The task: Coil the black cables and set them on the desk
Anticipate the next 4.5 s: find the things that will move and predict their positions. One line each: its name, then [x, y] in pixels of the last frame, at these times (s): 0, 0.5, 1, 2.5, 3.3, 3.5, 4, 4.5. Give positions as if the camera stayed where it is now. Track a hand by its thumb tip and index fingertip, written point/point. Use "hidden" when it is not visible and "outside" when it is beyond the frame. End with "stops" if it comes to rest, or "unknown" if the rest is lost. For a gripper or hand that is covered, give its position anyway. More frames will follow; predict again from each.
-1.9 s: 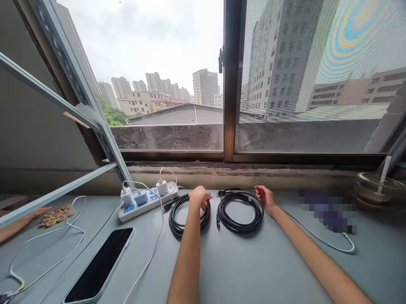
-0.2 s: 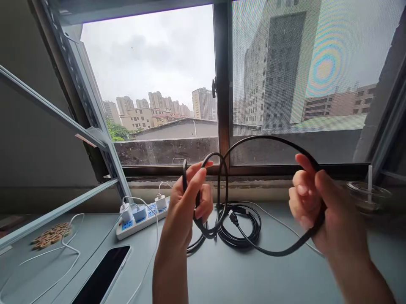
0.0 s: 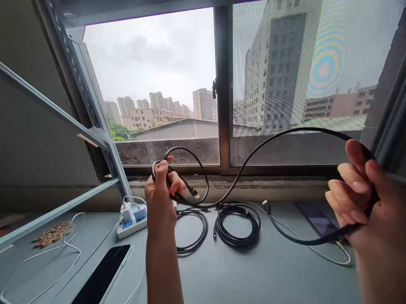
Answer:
black HDMI cable: [254, 182] [237, 202] [233, 212] [242, 194] [244, 186] [261, 188] [258, 192] [242, 167]
left hand: [168, 159]/[175, 161] [147, 163]/[156, 176] [181, 174]/[198, 211] [225, 169]/[223, 161] [220, 164]/[215, 189] [240, 178]/[242, 197] [256, 190]/[265, 198] [219, 163]/[228, 169]
right hand: [364, 160]/[344, 148] [330, 174]/[306, 165] [298, 193]/[282, 178] [249, 175]/[250, 163] [255, 166]/[256, 159] [271, 171]/[271, 156] [258, 192]/[261, 181] [253, 168]/[262, 155]

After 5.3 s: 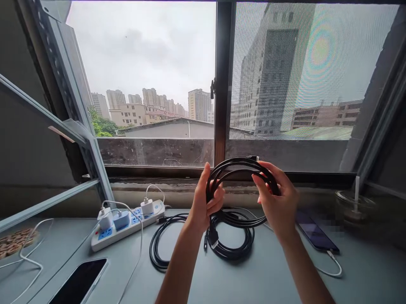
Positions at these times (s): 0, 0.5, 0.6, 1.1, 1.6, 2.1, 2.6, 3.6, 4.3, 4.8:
black HDMI cable: [243, 192] [238, 190] [233, 188] [211, 193] [243, 205] [241, 205] [237, 214] [233, 230] stops
left hand: [217, 165]/[215, 197] [219, 172]/[203, 198] [217, 171]/[199, 198] [194, 176]/[173, 199] [208, 170]/[195, 201] [212, 164]/[203, 190] [229, 178]/[215, 201] [222, 218]/[217, 212] [224, 224]/[228, 209] [215, 218]/[222, 212]
right hand: [253, 176]/[257, 166] [250, 174]/[256, 163] [246, 176]/[250, 166] [233, 188]/[236, 189] [260, 193]/[256, 205] [260, 185]/[256, 162] [240, 185]/[238, 174] [239, 215]/[239, 212] [236, 224]/[231, 216] [231, 220]/[232, 217]

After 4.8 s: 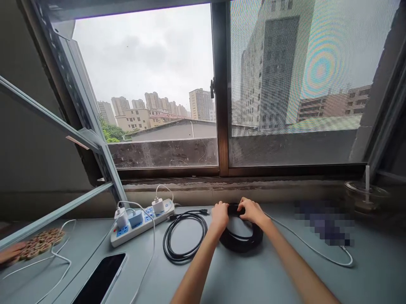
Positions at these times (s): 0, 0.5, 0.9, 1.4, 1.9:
black HDMI cable: [185, 236] [185, 236] [185, 236] [189, 231] [186, 202]
left hand: [222, 212]/[229, 207] [228, 212]/[227, 207] [211, 204]/[208, 209] [213, 220]/[207, 222] [197, 185]/[191, 187]
right hand: [238, 214]/[239, 211] [239, 210]/[240, 209] [244, 201]/[243, 200] [239, 192]/[237, 191] [241, 187]/[237, 186]

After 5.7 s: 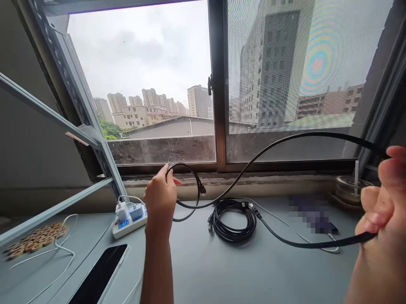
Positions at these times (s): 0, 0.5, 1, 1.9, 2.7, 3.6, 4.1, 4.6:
black HDMI cable: [254, 182] [247, 174] [270, 187] [258, 209] [271, 202] [224, 183] [263, 192] [262, 211]
left hand: [174, 170]/[176, 167] [128, 158]/[143, 169] [195, 168]/[191, 173] [226, 170]/[221, 166] [222, 172]/[213, 161] [207, 168]/[188, 193] [244, 178]/[244, 198] [252, 185]/[261, 194]

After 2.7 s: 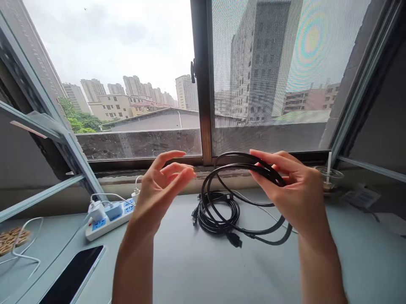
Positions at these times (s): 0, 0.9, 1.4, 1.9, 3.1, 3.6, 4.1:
black HDMI cable: [247, 198] [200, 180] [241, 188] [238, 207] [218, 179] [218, 180] [207, 182]
left hand: [195, 168]/[189, 157] [182, 164]/[160, 193] [224, 173]/[224, 193] [232, 180]/[241, 189] [208, 167]/[201, 176] [205, 158]/[189, 186] [204, 164]/[181, 188]
right hand: [253, 171]/[249, 153] [228, 177]/[226, 162] [252, 171]/[241, 158] [227, 223]/[225, 204] [226, 165]/[230, 149] [230, 161]/[239, 159] [220, 166]/[225, 155]

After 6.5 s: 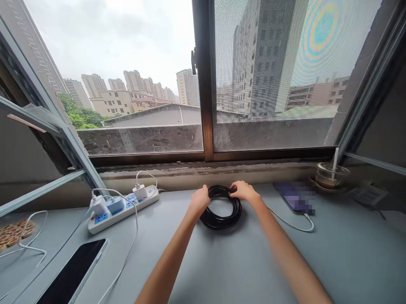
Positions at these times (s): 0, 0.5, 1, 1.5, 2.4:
right hand: [229, 192]/[231, 189] [230, 188]/[233, 190] [230, 186]/[233, 190] [229, 185]/[229, 184] [227, 183]/[226, 183]

